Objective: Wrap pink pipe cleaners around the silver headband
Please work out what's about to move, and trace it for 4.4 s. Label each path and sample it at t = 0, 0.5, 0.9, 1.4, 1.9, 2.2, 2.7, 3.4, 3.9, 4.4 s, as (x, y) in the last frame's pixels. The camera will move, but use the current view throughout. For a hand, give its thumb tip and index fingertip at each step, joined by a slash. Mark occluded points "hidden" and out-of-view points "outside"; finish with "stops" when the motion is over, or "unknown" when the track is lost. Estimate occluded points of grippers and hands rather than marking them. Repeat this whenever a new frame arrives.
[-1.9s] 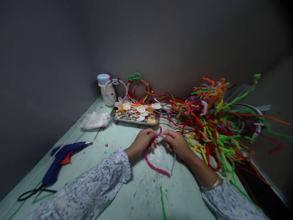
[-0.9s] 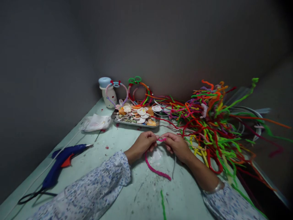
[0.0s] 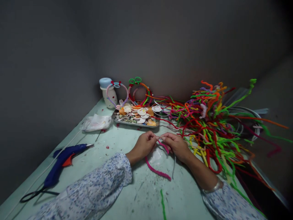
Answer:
left hand: (160, 137)/(156, 141) (159, 139)/(157, 140) (158, 140)/(157, 142) (157, 140)/(157, 141) (157, 140)/(157, 141) (157, 140)/(156, 141) (156, 138)/(156, 137) (156, 138)/(155, 138) (155, 129)/(155, 140) (156, 133)/(158, 139)

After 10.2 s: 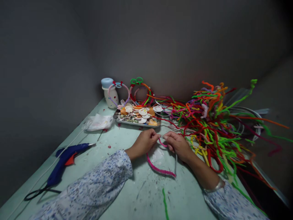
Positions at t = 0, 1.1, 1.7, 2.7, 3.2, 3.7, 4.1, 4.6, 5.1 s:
pink pipe cleaner: (148, 158) (149, 160) (148, 155) (146, 152) (146, 152) stops
left hand: (161, 135)/(157, 140) (159, 137)/(158, 137) (158, 131)/(157, 134) (158, 133)/(162, 138) (158, 134)/(160, 138) (160, 134)/(159, 138) (160, 133)/(160, 139) (159, 135)/(160, 136) (161, 134)/(161, 135)

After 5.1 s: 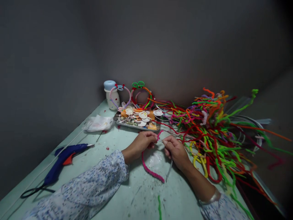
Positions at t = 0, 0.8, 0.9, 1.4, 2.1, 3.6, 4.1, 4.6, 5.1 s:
left hand: (159, 139)/(159, 140) (158, 141)/(158, 141) (158, 141)/(159, 141) (157, 141)/(160, 142) (156, 141)/(160, 141) (158, 138)/(159, 139) (159, 142)/(156, 145) (162, 141)/(155, 146) (159, 142)/(158, 145)

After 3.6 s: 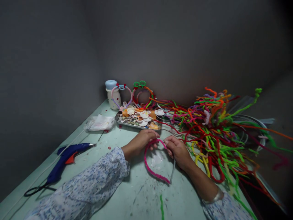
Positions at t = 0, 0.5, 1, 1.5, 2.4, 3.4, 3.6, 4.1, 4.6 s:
silver headband: (174, 164) (175, 164) (175, 165) (176, 165) (175, 164) (174, 164) (175, 160) (173, 153) (174, 156)
pink pipe cleaner: (145, 158) (145, 159) (145, 160) (147, 163) (146, 163) (146, 162) (146, 153) (151, 138) (151, 138)
left hand: (159, 138)/(161, 139) (160, 141)/(157, 145) (164, 140)/(157, 145) (161, 141)/(159, 144) (160, 141)/(159, 142) (160, 141)/(158, 141) (157, 130)/(159, 136) (154, 127)/(158, 132) (151, 128)/(156, 131)
right hand: (165, 141)/(165, 145) (164, 142)/(164, 145) (164, 141)/(164, 145) (165, 141)/(165, 145) (165, 140)/(165, 144) (165, 140)/(166, 144) (167, 138)/(167, 142) (175, 134)/(174, 136) (175, 133)/(172, 136)

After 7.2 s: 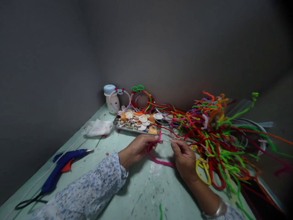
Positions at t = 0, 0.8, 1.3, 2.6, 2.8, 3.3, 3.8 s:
silver headband: (168, 141) (167, 141) (175, 167) stops
pink pipe cleaner: (149, 152) (147, 155) (146, 159) (146, 161) stops
right hand: (173, 144)/(171, 142) (171, 143)/(170, 144) (170, 143)/(168, 145) (168, 141)/(168, 147) stops

